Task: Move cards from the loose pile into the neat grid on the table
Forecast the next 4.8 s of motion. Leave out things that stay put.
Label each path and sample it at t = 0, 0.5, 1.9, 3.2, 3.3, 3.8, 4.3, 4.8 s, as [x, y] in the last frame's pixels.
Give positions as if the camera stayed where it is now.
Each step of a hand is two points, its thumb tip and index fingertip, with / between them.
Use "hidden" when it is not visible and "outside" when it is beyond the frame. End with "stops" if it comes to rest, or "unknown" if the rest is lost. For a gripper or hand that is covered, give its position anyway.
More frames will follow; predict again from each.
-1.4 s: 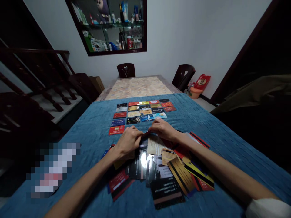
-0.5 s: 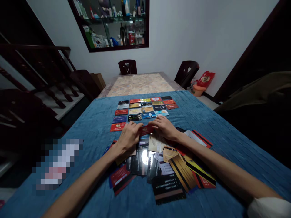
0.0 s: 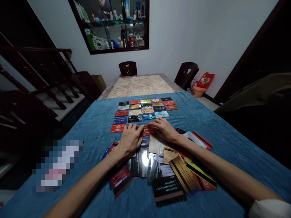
red card with round gold emblem: [145, 131] [146, 129] [121, 128] [117, 129] stops
left hand: [141, 135]/[144, 126] [142, 135]/[144, 124] [117, 133]/[119, 124] [113, 132]/[116, 129] [114, 132]/[116, 129] [113, 133]/[116, 131] [113, 134]/[117, 132] [121, 144]/[124, 140]
right hand: [153, 128]/[148, 126] [153, 128]/[148, 124] [130, 133]/[128, 124] [124, 133]/[124, 128] [124, 133]/[123, 128] [124, 133]/[123, 128] [127, 132]/[124, 126] [135, 140]/[132, 134]

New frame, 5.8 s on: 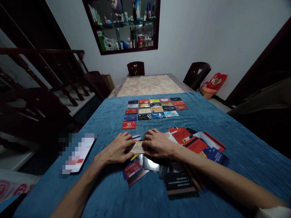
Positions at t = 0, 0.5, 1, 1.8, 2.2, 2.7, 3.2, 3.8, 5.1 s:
gold card with beige back: [137, 147] [138, 147] [138, 141] [139, 137] [137, 136] [138, 135] [140, 135] [143, 132] [144, 109]
left hand: [134, 152]/[136, 149] [133, 150]/[136, 150] [131, 141]/[135, 143] [129, 141]/[136, 139] [130, 138]/[135, 136] [130, 137]/[136, 131] [134, 139]/[135, 132] [136, 138]/[139, 127] [140, 113]/[141, 110]
right hand: [144, 154]/[145, 148] [144, 149]/[145, 149] [146, 139]/[144, 140] [147, 137]/[142, 134] [146, 136]/[141, 131] [147, 135]/[142, 131] [149, 136]/[144, 130] [150, 137]/[146, 128] [150, 113]/[148, 110]

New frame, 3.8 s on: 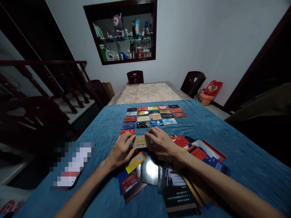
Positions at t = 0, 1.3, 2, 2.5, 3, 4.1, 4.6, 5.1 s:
gold card with beige back: [141, 142] [143, 117] stops
left hand: [134, 147]/[137, 136] [138, 121]/[140, 118] [139, 120]/[140, 120] [139, 121]/[139, 121] [139, 120]/[141, 121] [168, 159]/[169, 155] [158, 156]/[164, 156] [157, 152]/[155, 149]
right hand: [149, 146]/[145, 137] [149, 121]/[147, 118] [148, 120]/[148, 120] [148, 120]/[147, 120] [148, 119]/[147, 119] [164, 141]/[160, 142] [165, 146]/[159, 144] [165, 149]/[160, 142]

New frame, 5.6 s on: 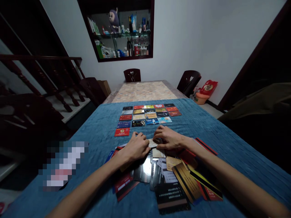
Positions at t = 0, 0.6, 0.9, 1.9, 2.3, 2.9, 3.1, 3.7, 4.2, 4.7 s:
black card with cream back: [153, 144] [152, 143] [149, 137] [149, 136] [148, 136] [148, 135] [149, 135] [149, 134] [147, 132] [140, 123]
left hand: [150, 147]/[147, 148] [147, 141]/[148, 145] [142, 137]/[147, 140] [142, 137]/[148, 134] [141, 137]/[147, 132] [142, 140]/[146, 130] [141, 140]/[146, 131] [142, 140]/[146, 130] [141, 138]/[145, 128] [135, 130]/[138, 121]
right hand: [157, 148]/[154, 143] [158, 142]/[153, 143] [156, 138]/[154, 140] [156, 138]/[150, 131] [157, 138]/[152, 133] [157, 139]/[152, 132] [156, 139]/[152, 133] [156, 138]/[151, 130] [155, 138]/[150, 127] [147, 130]/[144, 120]

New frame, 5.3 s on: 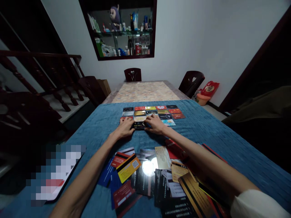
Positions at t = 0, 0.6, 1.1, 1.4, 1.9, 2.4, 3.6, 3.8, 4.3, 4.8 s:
red card with round gold emblem: [173, 148] [173, 148] [173, 148] [173, 148] [173, 148] [173, 148] [171, 146] [171, 146] [170, 143] [167, 138]
left hand: [134, 129]/[136, 124] [134, 130]/[136, 126] [134, 130]/[137, 127] [134, 129]/[137, 128] [143, 131]/[145, 130] [172, 152]/[171, 146] [168, 151]/[165, 147] [168, 151]/[165, 148] [166, 150]/[163, 147] [161, 139]/[161, 145]
right hand: [145, 129]/[144, 123] [145, 130]/[144, 125] [145, 129]/[143, 126] [145, 129]/[143, 127] [156, 130]/[153, 127] [171, 135]/[168, 137] [177, 148]/[170, 140] [178, 151]/[169, 140] [177, 149]/[168, 140] [175, 140]/[169, 140]

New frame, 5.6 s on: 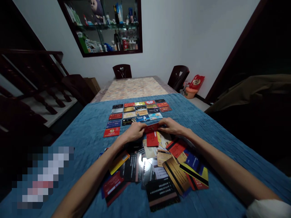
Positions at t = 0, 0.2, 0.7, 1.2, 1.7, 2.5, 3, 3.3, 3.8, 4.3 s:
red card with round gold emblem: [151, 128] [151, 127] [150, 126] [150, 124] [148, 125] [136, 134] [133, 133] [133, 132] [131, 132] [116, 130]
left hand: [144, 129]/[148, 131] [143, 128]/[147, 131] [143, 129]/[146, 131] [147, 127]/[149, 127] [144, 126]/[147, 126] [129, 136]/[132, 132] [126, 133]/[130, 131] [125, 133]/[129, 130] [125, 137]/[126, 127] [110, 136]/[113, 125]
right hand: [158, 129]/[155, 129] [158, 128]/[154, 129] [156, 124]/[155, 125] [154, 125]/[152, 126] [151, 128]/[148, 127] [140, 130]/[139, 131] [141, 134]/[136, 128] [141, 133]/[136, 127] [138, 134]/[135, 126] [125, 136]/[122, 125]

